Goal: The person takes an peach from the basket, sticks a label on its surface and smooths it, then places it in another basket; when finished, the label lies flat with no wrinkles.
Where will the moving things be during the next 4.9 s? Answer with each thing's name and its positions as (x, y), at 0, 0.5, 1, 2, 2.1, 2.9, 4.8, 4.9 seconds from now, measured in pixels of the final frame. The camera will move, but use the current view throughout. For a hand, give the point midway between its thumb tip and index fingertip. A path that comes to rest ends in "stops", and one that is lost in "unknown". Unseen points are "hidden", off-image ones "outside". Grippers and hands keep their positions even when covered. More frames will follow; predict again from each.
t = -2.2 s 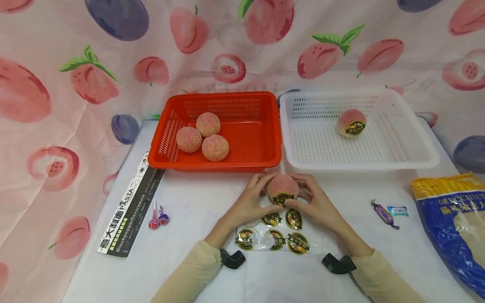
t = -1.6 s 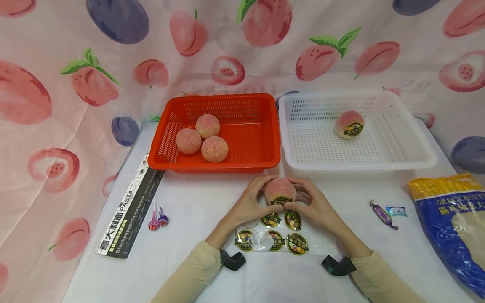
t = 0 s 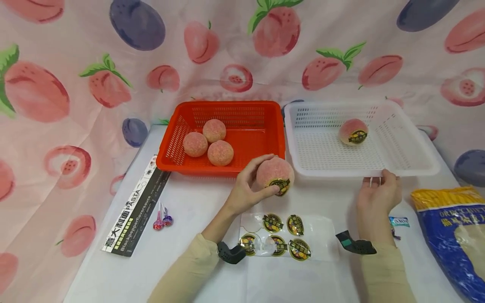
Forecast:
pink peach: (275, 176) (286, 127) (316, 102) (330, 117) (329, 120) (326, 131) stops
left hand: (277, 172) (287, 121) (320, 95) (335, 112) (335, 114) (332, 124) (269, 163) (267, 166)

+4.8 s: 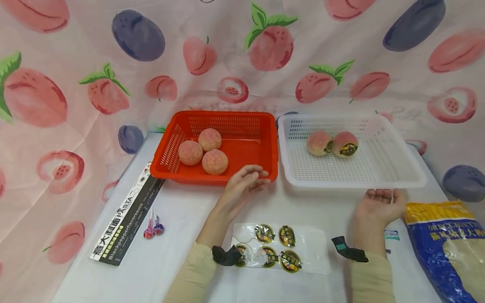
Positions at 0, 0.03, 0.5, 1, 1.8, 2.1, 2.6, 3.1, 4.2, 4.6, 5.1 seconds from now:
pink peach: (214, 162) (214, 162) (214, 162) (214, 162) (214, 162) (214, 162) (214, 162) (214, 162) (215, 166) (215, 165) (220, 151)
left hand: (262, 172) (260, 175) (239, 187) (223, 179) (225, 178) stops

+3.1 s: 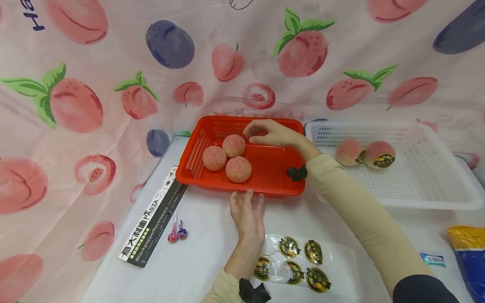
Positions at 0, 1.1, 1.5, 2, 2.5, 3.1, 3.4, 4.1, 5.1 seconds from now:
pink peach: (238, 169) (239, 173) (239, 172) (245, 159) (261, 155) (282, 170) (292, 181) (308, 219) (306, 216)
left hand: (248, 189) (249, 187) (250, 188) (250, 190) (250, 190) (250, 188) (250, 187) (250, 187) (282, 231)
right hand: (249, 139) (232, 171) (232, 170) (239, 154) (256, 150) (277, 164) (289, 175) (308, 211) (314, 210)

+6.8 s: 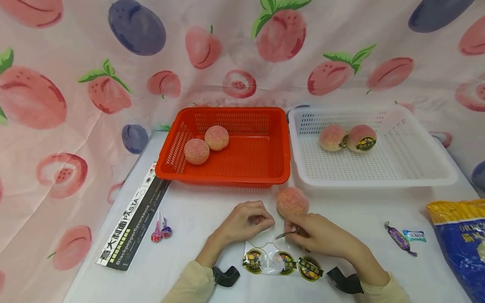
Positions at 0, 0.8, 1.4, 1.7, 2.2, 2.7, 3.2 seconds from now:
pink peach: (293, 204) (293, 202) (288, 206) (285, 209) (286, 211) stops
black and gold oval label: (286, 235) (293, 212) (289, 218) (286, 218) (286, 222) (284, 223) (288, 225)
left hand: (275, 226) (284, 211) (285, 203) (286, 206) (285, 208) (286, 207) (284, 211)
right hand: (290, 236) (303, 222) (296, 206) (294, 211) stops

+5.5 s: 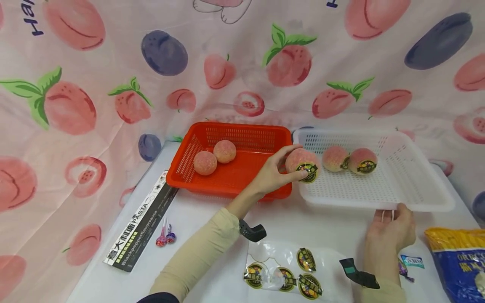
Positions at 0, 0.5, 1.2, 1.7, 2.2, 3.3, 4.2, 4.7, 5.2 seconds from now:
pink peach: (302, 165) (324, 149) (365, 152) (382, 166) (396, 176) (389, 188) stops
black and gold oval label: (307, 173) (329, 155) (372, 158) (389, 174) (400, 184) (392, 196) stops
left hand: (305, 160) (326, 143) (369, 147) (388, 162) (399, 171) (400, 180) (336, 167) (280, 193) (244, 203)

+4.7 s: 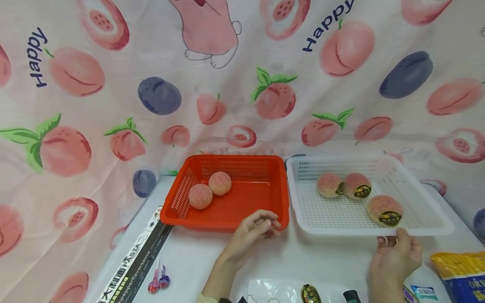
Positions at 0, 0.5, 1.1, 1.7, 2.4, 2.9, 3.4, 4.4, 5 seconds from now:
left hand: (275, 221) (240, 233) (230, 224) (224, 223) stops
right hand: (401, 227) (431, 242) (439, 232) (389, 212) (311, 172) (273, 162) (247, 158) (222, 171) (217, 174)

